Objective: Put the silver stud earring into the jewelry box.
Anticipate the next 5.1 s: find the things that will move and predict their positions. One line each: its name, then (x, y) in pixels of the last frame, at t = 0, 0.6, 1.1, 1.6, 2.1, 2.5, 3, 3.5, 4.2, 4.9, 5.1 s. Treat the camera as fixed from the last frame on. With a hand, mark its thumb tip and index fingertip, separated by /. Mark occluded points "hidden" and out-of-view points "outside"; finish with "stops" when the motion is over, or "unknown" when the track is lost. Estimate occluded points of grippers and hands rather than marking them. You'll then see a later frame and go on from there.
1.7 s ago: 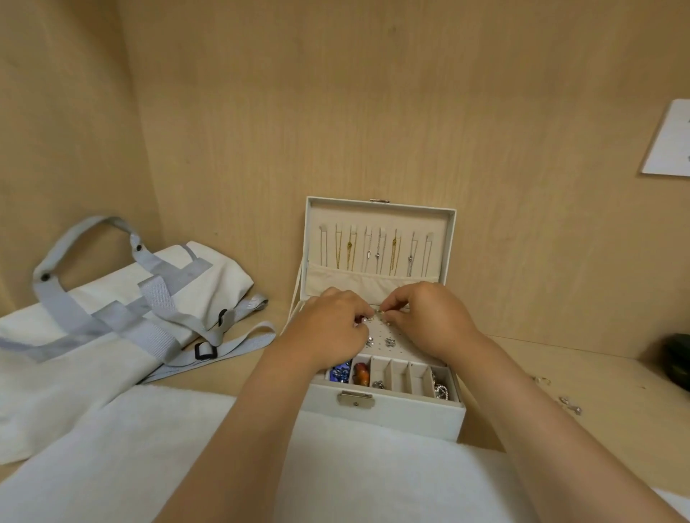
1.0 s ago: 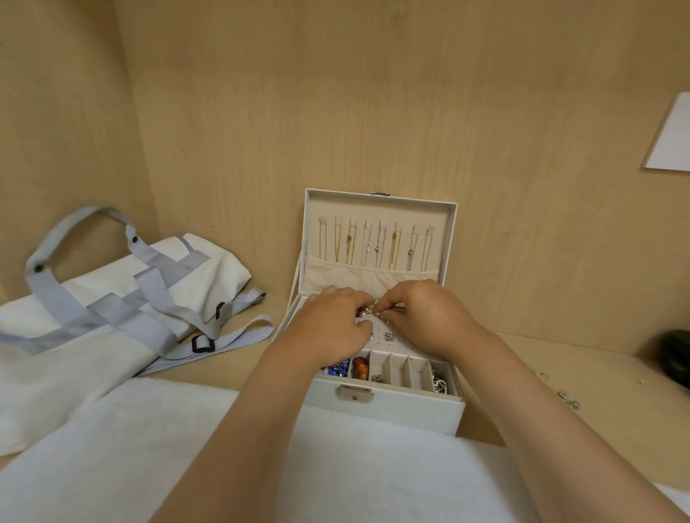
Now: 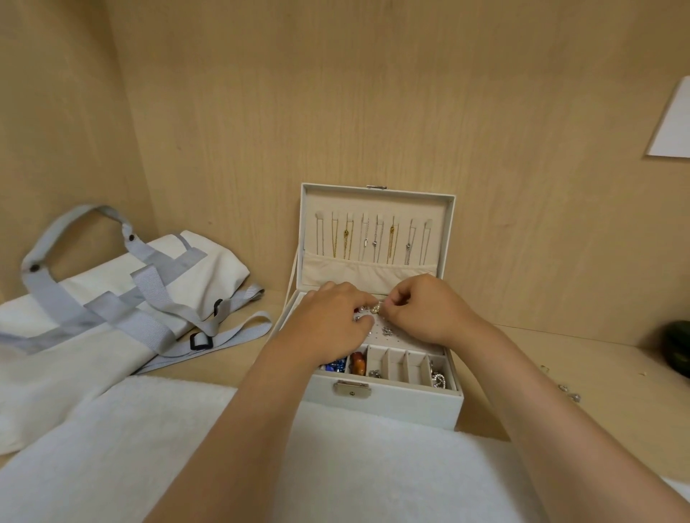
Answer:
silver stud earring: hidden hidden hidden hidden (500, 362) (504, 357) (499, 325) (418, 313) (393, 298) (367, 282) (376, 269)
left hand: (372, 310)/(381, 289) (373, 305)/(375, 283) (375, 302)/(377, 278) (508, 328)/(512, 328) (495, 366)/(492, 367) (494, 377)/(492, 373) (474, 324)/(474, 322) (409, 313)/(410, 311) (357, 293)/(371, 298) (369, 264)/(373, 274) (365, 263)/(380, 265)
right hand: (384, 305)/(388, 314) (376, 303)/(373, 302) (383, 293)/(384, 291) (526, 351)/(517, 346) (510, 367)/(492, 362) (508, 355)/(505, 358) (504, 322)/(500, 325) (420, 317)/(419, 315) (376, 350)/(374, 352) (372, 283)/(370, 272) (380, 273)/(380, 261)

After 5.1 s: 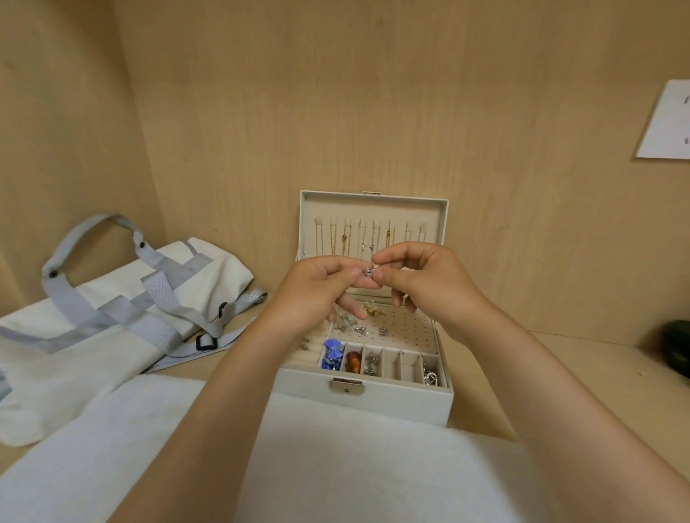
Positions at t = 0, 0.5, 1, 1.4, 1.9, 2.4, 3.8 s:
silver stud earring: (369, 272) (363, 258) (369, 263) (382, 277) (363, 307) (357, 318) (364, 319)
left hand: (359, 266)/(373, 267) (361, 254)/(364, 263) (363, 258)/(371, 272) (334, 288)/(348, 289) (339, 311)/(359, 314) (345, 313)/(359, 313) (516, 352)/(524, 352)
right hand: (373, 275)/(373, 263) (366, 262)/(365, 256) (374, 267)/(368, 264) (382, 284)/(383, 280) (367, 306)/(361, 307) (361, 312)/(359, 316) (542, 357)/(528, 349)

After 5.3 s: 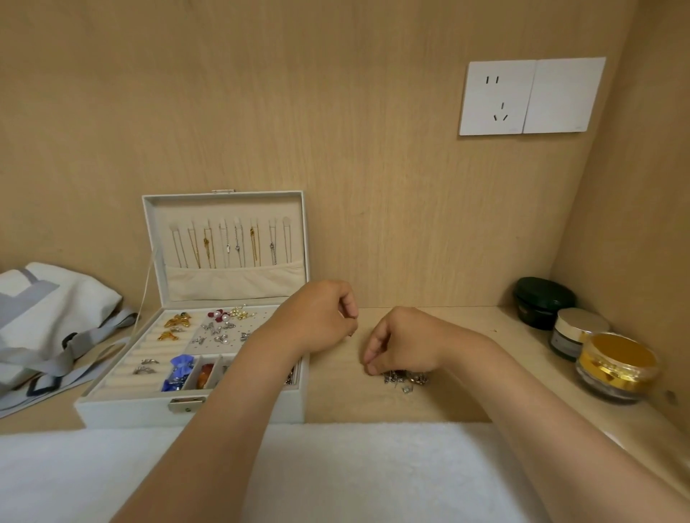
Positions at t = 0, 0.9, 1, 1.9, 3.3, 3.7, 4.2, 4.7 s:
silver stud earring: (369, 371) (300, 319) (293, 314) (259, 309) (225, 334) (225, 337) (224, 344) (235, 342)
left hand: (355, 323)/(355, 317) (291, 341)/(294, 337) (292, 353)/(295, 346) (261, 316)/(258, 306) (227, 335)/(229, 328) (219, 331)/(227, 323) (211, 334)/(231, 332) (227, 324)/(236, 311)
right hand: (367, 371)/(364, 365) (303, 318)/(304, 319) (294, 309)/(292, 314) (266, 306)/(260, 306) (221, 337)/(221, 333) (221, 338)/(225, 336) (223, 338)/(219, 340) (235, 320)/(233, 318)

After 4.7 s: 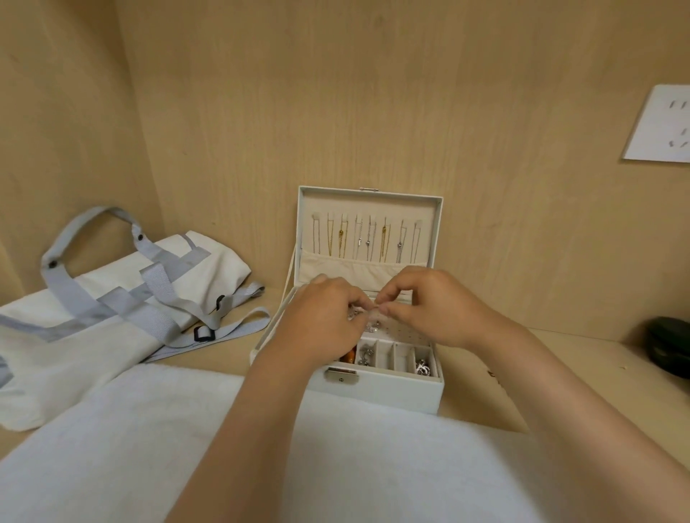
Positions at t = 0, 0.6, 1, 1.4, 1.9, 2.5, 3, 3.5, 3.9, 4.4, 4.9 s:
silver stud earring: hidden hidden (521, 361) (527, 349) (547, 378) (479, 316) (380, 301) (380, 309) (378, 307) (389, 305) (386, 304)
left hand: (371, 310)/(376, 300) (510, 332)/(519, 334) (518, 361)/(519, 355) (522, 355)/(528, 354) (518, 347)/(522, 349) (469, 309)/(468, 309) (381, 315)/(387, 312) (380, 337)/(380, 333) (395, 349)/(395, 346) (380, 315)/(389, 308) (387, 340)/(382, 336)
right hand: (380, 307)/(377, 305) (536, 347)/(525, 339) (528, 365)/(523, 359) (534, 349)/(533, 352) (534, 374)/(538, 375) (481, 330)/(480, 318) (379, 296)/(379, 298) (380, 308)/(380, 307) (384, 308)/(376, 305) (390, 310)/(382, 300) (391, 309)/(383, 302)

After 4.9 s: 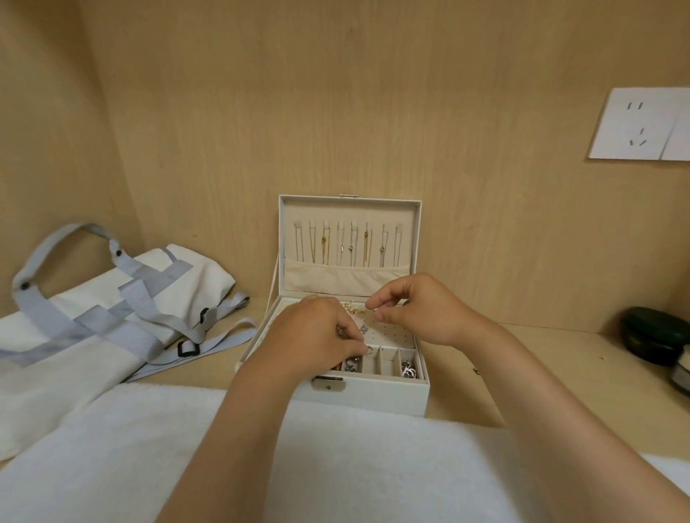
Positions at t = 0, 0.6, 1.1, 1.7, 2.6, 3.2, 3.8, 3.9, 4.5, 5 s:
silver stud earring: (370, 310) (366, 312) (379, 306) (398, 305) (396, 308) hidden hidden hidden hidden hidden
silver stud earring: hidden hidden hidden hidden hidden hidden (526, 354) (520, 344) (495, 328) (486, 342)
left hand: (372, 344)/(367, 341) (366, 323)/(364, 332) (376, 350)/(378, 356) (391, 311)/(390, 293) (396, 308)/(394, 297) (514, 338)/(518, 337) (509, 350)/(515, 342) (518, 358)/(520, 342) (498, 334)/(500, 326) (488, 342)/(479, 336)
right hand: (375, 314)/(367, 307) (371, 313)/(362, 310) (381, 313)/(378, 306) (402, 305)/(400, 306) (402, 311)/(402, 308) (541, 363)/(530, 359) (531, 353)/(529, 358) (525, 344)/(522, 347) (503, 337)/(495, 330) (498, 366)/(502, 373)

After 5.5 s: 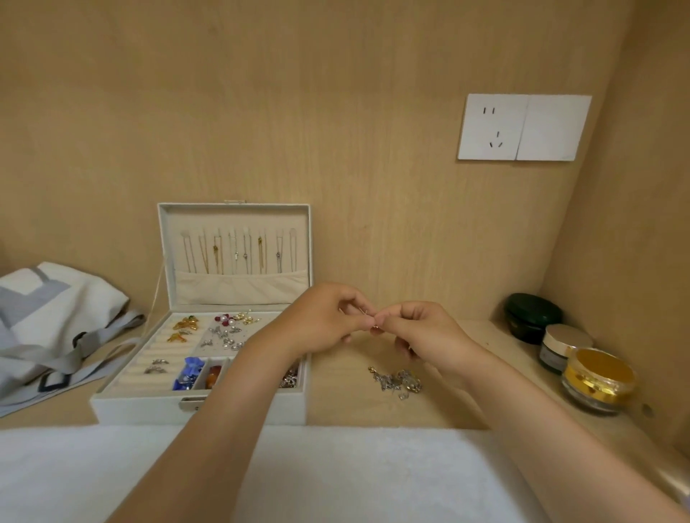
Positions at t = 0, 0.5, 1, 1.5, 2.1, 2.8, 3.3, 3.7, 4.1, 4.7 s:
red stone stud earring: (375, 326) (258, 286) (221, 280) (229, 282) (236, 287) (252, 310) (255, 316) stops
left hand: (373, 320)/(375, 315) (265, 290)/(264, 274) (224, 275)/(227, 274) (228, 280)/(233, 283) (238, 287)/(243, 289) (251, 301)/(256, 307) (247, 275)/(254, 278) (250, 271)/(258, 273) (250, 277)/(257, 283) (245, 277)/(252, 288)
right hand: (377, 317)/(372, 323) (261, 280)/(258, 289) (229, 282)/(224, 276) (234, 281)/(233, 276) (243, 288)/(240, 283) (255, 309)/(257, 309) (258, 286)/(252, 274) (254, 276)/(254, 270) (263, 267)/(253, 264) (248, 278)/(247, 269)

